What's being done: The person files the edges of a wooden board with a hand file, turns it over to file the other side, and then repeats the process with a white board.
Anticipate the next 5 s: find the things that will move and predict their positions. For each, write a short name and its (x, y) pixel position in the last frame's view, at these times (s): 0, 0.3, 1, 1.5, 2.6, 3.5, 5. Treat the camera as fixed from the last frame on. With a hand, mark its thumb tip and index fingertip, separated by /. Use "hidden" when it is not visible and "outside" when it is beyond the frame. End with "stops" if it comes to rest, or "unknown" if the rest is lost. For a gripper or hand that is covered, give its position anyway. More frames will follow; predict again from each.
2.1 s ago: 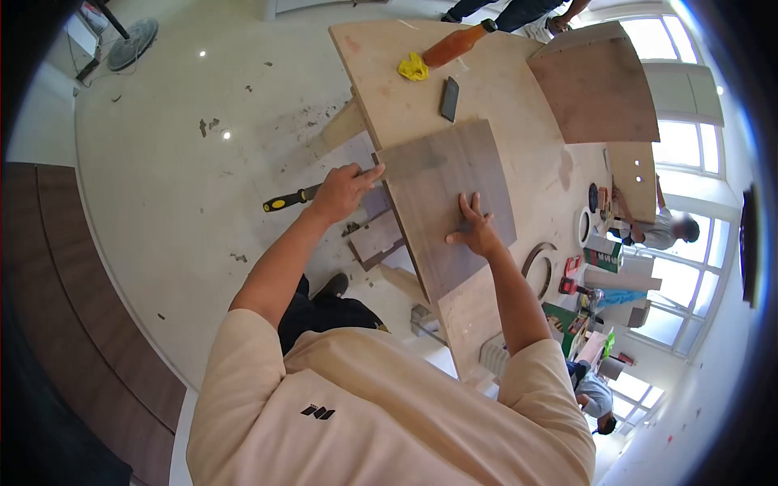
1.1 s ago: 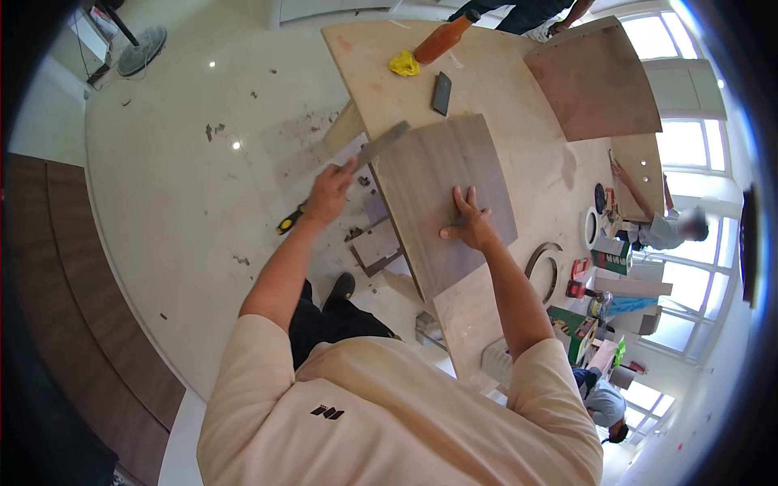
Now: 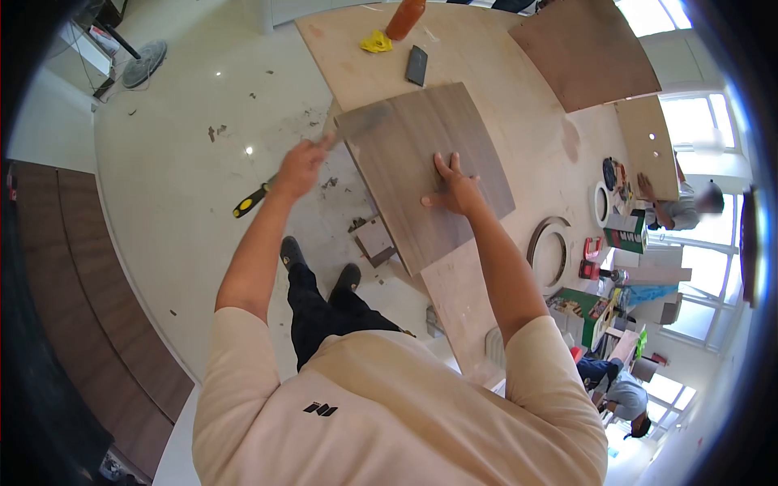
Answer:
flat metal hand file with black and yellow handle: (314, 153) (325, 213) (403, 286) (242, 305) (255, 143) (252, 73) (262, 175)
square board with one wood-grain face and one white face: (428, 173) (426, 170) (431, 178) (436, 176) (441, 174) (435, 152) (393, 151)
left hand: (323, 159)/(335, 137) (328, 220)/(341, 199) (400, 295)/(417, 284) (246, 314)/(238, 296) (246, 153)/(260, 130) (244, 78)/(261, 63) (252, 185)/(263, 172)
right hand: (428, 204)/(440, 156) (464, 236)/(475, 196) (436, 247)/(465, 208) (356, 229)/(377, 189) (388, 270)/(421, 265) (337, 142)/(355, 135) (340, 154)/(366, 130)

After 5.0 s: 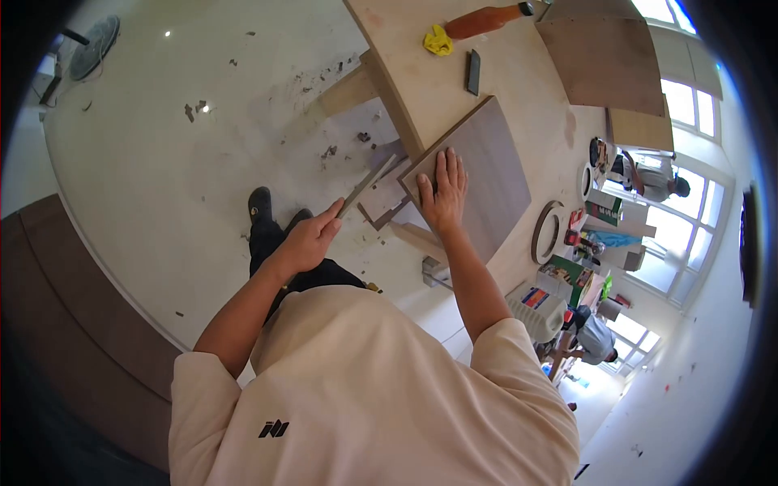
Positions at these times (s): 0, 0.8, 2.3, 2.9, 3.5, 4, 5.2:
flat metal hand file with black and yellow handle: (344, 209) (378, 219) (373, 230) (391, 199) (378, 209) (374, 221) (377, 208)
square board with one wood-grain face and one white face: (474, 185) (468, 191) (461, 194) (462, 196) hidden hidden (460, 192)
left hand: (340, 224)/(340, 202) (377, 229)/(374, 209) (372, 244)/(370, 220) (387, 215)/(384, 192) (382, 222)/(377, 199) (377, 230)/(371, 207) (376, 222)/(375, 199)
right hand: (419, 179)/(442, 154) (431, 161)/(455, 143) (442, 136)/(467, 124) (442, 140)/(467, 127) unknown

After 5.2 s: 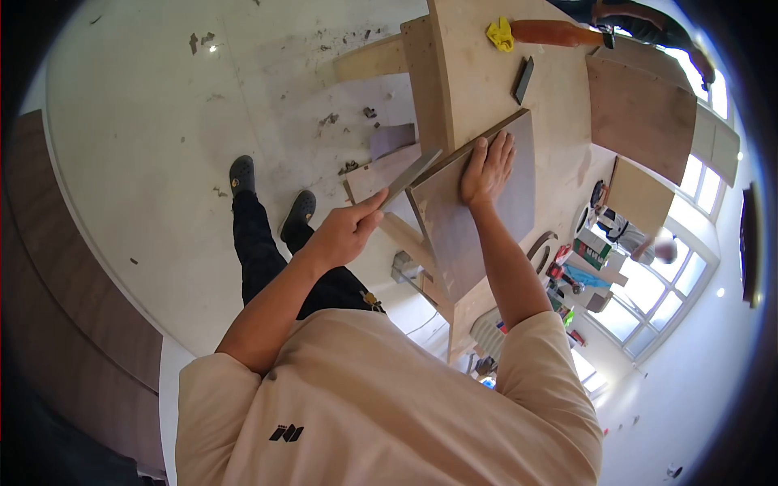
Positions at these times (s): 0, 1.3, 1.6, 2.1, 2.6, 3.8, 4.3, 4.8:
flat metal hand file with black and yellow handle: (385, 199) (291, 200) (344, 222) (382, 231) (389, 226) (397, 203) (398, 206) (393, 214)
square board with one wood-grain face and one white face: (479, 204) (473, 203) (479, 207) (479, 220) hidden (488, 215) stops
left hand: (380, 216)/(384, 187) (286, 214)/(288, 191) (337, 236)/(342, 207) (385, 239)/(376, 208) (394, 231)/(384, 203) (394, 223)/(392, 192) (398, 226)/(398, 196) (398, 227)/(390, 197)
right hand: (480, 140)/(505, 133) (436, 167)/(437, 169) (472, 167)/(492, 148) (471, 173)/(494, 152) unknown

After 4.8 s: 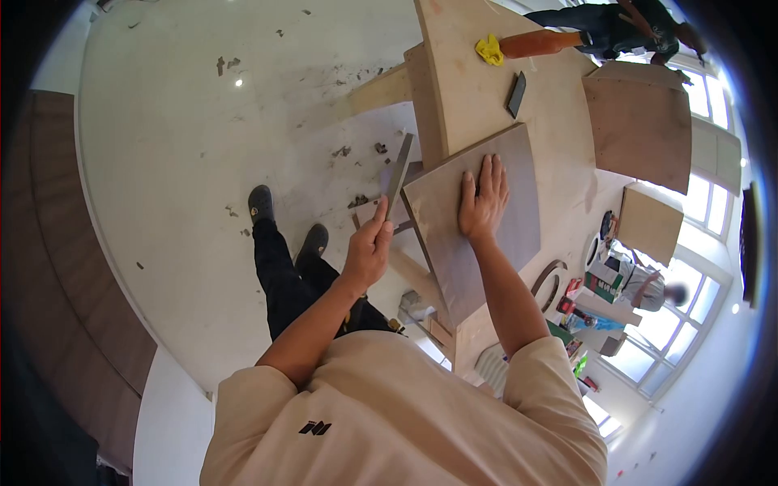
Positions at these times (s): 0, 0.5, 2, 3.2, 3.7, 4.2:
flat metal hand file with black and yellow handle: (387, 213) (394, 192) (369, 208) (393, 163) (378, 193) (447, 310)
square board with one wood-grain face and one white face: (480, 218) (478, 219) (514, 256) (496, 241) (499, 242) (523, 286)
left hand: (391, 225)/(385, 197) (395, 201)/(393, 175) (367, 226)/(371, 190) (393, 171)/(407, 160) (373, 206)/(385, 181) (436, 310)/(476, 305)

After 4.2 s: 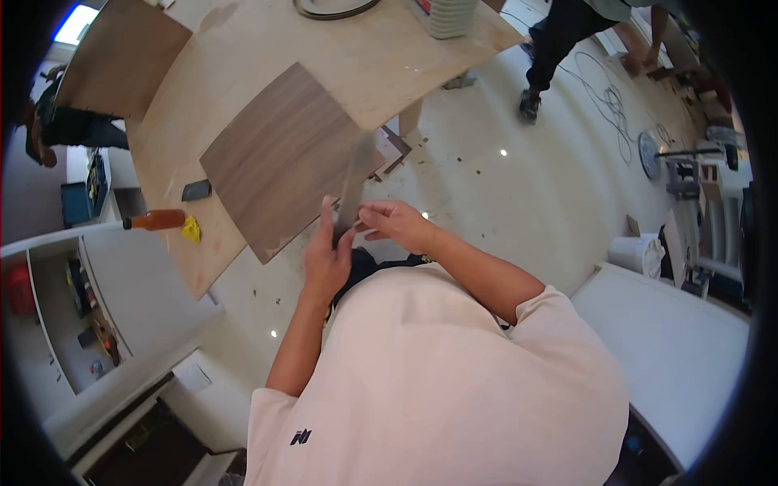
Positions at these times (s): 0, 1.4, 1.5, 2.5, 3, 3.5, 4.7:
flat metal hand file with black and yellow handle: (344, 219) (393, 221) (381, 223) (419, 195) (399, 202) (393, 174) (430, 188)
square board with one wood-grain face and one white face: (288, 159) (265, 156) (269, 157) (285, 150) (288, 156) hidden (308, 143)
left hand: (346, 232)/(327, 199) (325, 216)/(331, 187) (308, 201)/(305, 172) (384, 152)/(375, 125) (307, 130)/(289, 109) unknown
right hand: (364, 205)/(357, 214) (385, 230)/(395, 203) (376, 238)/(381, 214) (415, 196)/(423, 184) (393, 213)/(391, 192) (387, 189)/(383, 170) (431, 198)/(433, 182)

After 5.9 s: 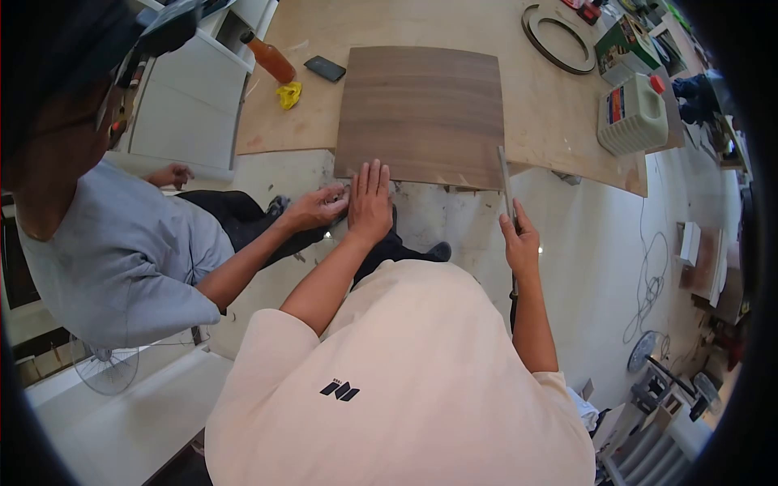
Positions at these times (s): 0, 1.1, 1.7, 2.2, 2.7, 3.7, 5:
flat metal hand file with black and yellow handle: (512, 225) (572, 227) (610, 235) (614, 276) (617, 250) (516, 207) (533, 188)
square board with one wood-grain face and one white face: (422, 114) (422, 102) outside (485, 58) (451, 110) (441, 102) (454, 94)
left hand: (391, 198)/(385, 167) (382, 143)/(383, 136) outside (516, 90)/(520, 83) (480, 167)/(489, 146) (367, 173)/(365, 165) (374, 153)/(370, 148)
right hand: (502, 216)/(513, 202) (559, 223)/(559, 224) (602, 222)/(601, 220) (609, 264)/(608, 264) (607, 241)/(605, 241) (506, 212)/(505, 206) (522, 168)/(528, 169)

